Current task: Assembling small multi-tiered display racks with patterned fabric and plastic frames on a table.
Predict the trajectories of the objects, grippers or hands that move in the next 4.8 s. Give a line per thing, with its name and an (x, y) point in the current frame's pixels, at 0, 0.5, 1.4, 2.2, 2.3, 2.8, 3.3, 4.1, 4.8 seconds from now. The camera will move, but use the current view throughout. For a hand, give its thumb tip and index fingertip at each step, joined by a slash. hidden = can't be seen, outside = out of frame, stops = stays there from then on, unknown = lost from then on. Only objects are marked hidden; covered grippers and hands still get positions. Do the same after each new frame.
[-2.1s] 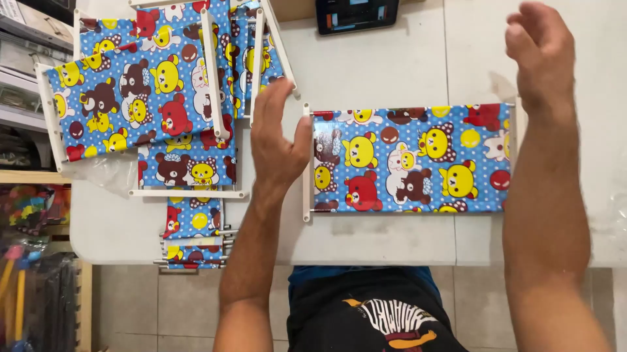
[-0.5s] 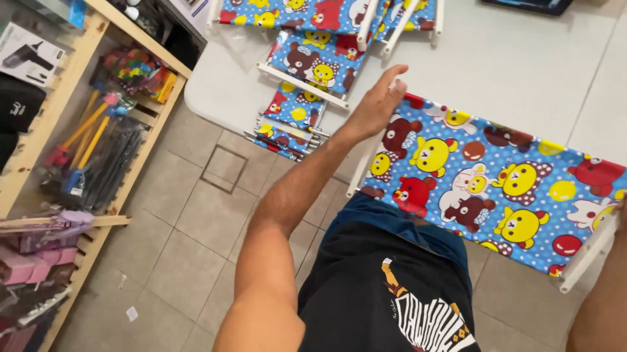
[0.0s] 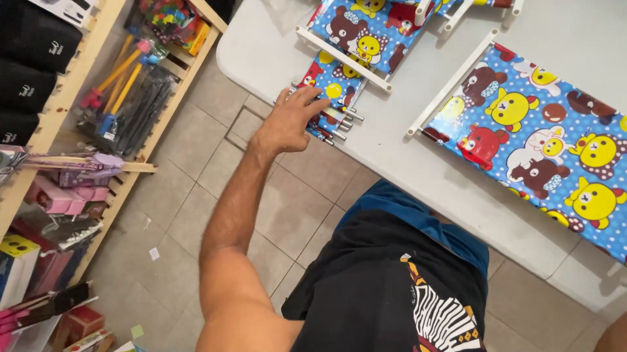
bear-print shelf panel with white plastic ends: hidden hidden (540, 137) (540, 137) (540, 137) (540, 137) (540, 137) (540, 137) (599, 134)
bundle of fabric side panels with metal rods: (328, 98) (324, 96) (306, 69) (183, 128) (184, 126) (392, 65) (576, 69) outside outside
bear-print fabric side panel with two rods: hidden hidden (307, 106) (330, 90) (329, 91) (541, 100) outside outside outside
left hand: (309, 137)/(331, 104) (312, 127)/(325, 117) (271, 65)/(266, 68) (146, 116)/(132, 116) (144, 114)/(130, 112) (431, 20)/outside unknown

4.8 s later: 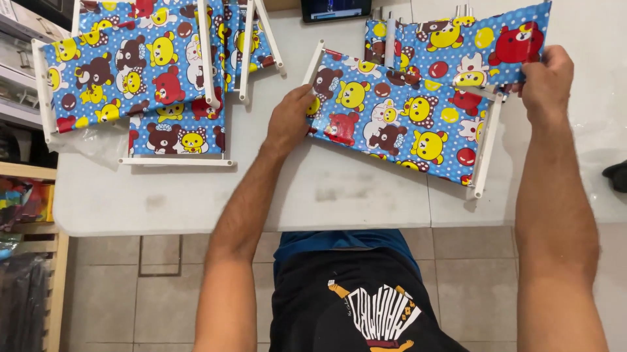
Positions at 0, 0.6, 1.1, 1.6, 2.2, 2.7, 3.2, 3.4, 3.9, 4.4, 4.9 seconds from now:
bear-print shelf panel with white plastic ends: (397, 117) (372, 122) (372, 122) (372, 122) (372, 122) (372, 122) (372, 122) (372, 122) (372, 122) (372, 122) (364, 123)
bear-print fabric side panel with two rods: (490, 54) (514, 89) (479, 137) (475, 145) (486, 130) (495, 127) (494, 129) (493, 132) (496, 126) (503, 155) (496, 174)
left hand: (317, 119)/(315, 97) (402, 149)/(393, 119) (414, 134)/(411, 105) (419, 162)/(420, 118) (435, 142)/(441, 108) (452, 153)/(453, 121) (447, 151)/(449, 119) (447, 153)/(450, 120) (444, 152)/(445, 121) (470, 199)/(474, 178) (418, 221)/(438, 207)
right hand: (529, 70)/(531, 62) (567, 92)/(567, 80) (546, 117)/(542, 112) (542, 110)/(543, 122) (534, 101)/(549, 91) (525, 95)/(546, 75) (526, 97)/(556, 86) (525, 101)/(557, 90) (512, 101)/(544, 99) (521, 176)/(550, 164) (489, 212)/(502, 200)

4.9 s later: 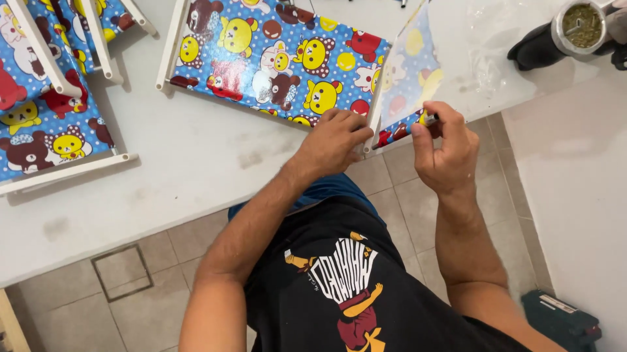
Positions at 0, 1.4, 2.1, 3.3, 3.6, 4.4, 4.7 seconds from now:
bear-print shelf panel with white plastic ends: (276, 66) (298, 65) (296, 65) (298, 68) (299, 66) (307, 59) (313, 81)
bear-print fabric side panel with two rods: (409, 78) (425, 25) (432, 30) (426, 37) (424, 36) (426, 27) (427, 26)
left hand: (359, 155)/(374, 135) (418, 103)/(414, 80) (419, 101)/(415, 79) (421, 104)/(416, 80) (420, 103)/(415, 81) (242, 97)/(222, 79) (214, 135)/(206, 117)
right hand: (416, 123)/(426, 107) (449, 70)/(461, 63) (451, 74)/(485, 60) (441, 78)/(468, 63) (437, 83)/(463, 73) (424, 88)/(448, 61) (426, 98)/(438, 90)

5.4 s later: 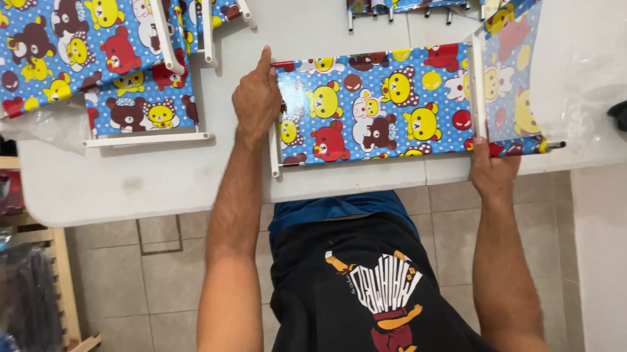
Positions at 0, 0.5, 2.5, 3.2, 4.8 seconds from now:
bear-print fabric side panel with two rods: hidden hidden (310, 40) (238, 74) (193, 79)
left hand: (275, 67)/(267, 49) (243, 78)/(236, 67) (250, 113)/(202, 85) (198, 137)/(161, 118) (169, 128)/(131, 124)
right hand: (479, 135)/(503, 122) (505, 157)/(514, 147) outside (313, 14)/(318, 2) (264, 29)/(261, 9)

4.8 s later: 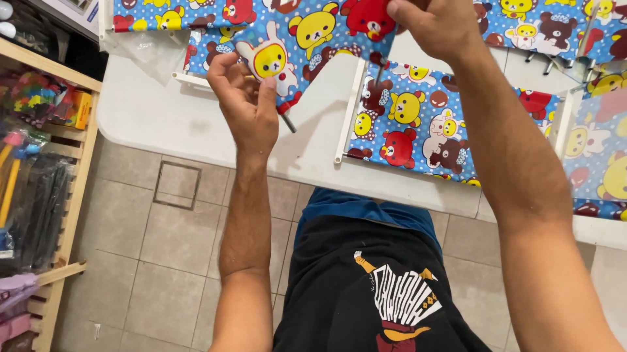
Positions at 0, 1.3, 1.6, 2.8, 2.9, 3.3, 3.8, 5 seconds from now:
bear-print fabric side panel with two rods: (313, 39) (452, 73) (440, 90) (322, 51) (323, 52) (326, 51) (335, 66) (359, 99)
left hand: (274, 77)/(244, 62) (391, 72)/(392, 73) (387, 90)/(388, 91) (295, 93)/(266, 52) (297, 94)/(269, 55) (302, 97)/(276, 57) (327, 116)/(300, 79) (355, 151)/(347, 146)
right hand: (394, 13)/outside (530, 78)/(534, 79) (510, 94)/(509, 94) (364, 2)/outside stops

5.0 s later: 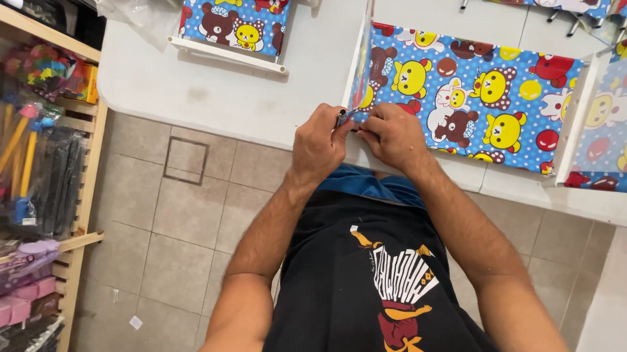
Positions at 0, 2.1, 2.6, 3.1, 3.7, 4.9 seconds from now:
bear-print fabric side panel with two rods: (361, 68) (354, 50) (354, 50) (354, 50) (352, 56) (333, 49)
bear-print shelf panel with white plastic ends: hidden outside outside outside (435, 5) (395, 36)
left hand: (352, 121)/(344, 116) outside outside/(616, 171) (381, 269)/(410, 248) outside outside
right hand: (360, 129)/(366, 129) (471, 160)/(484, 145) unknown

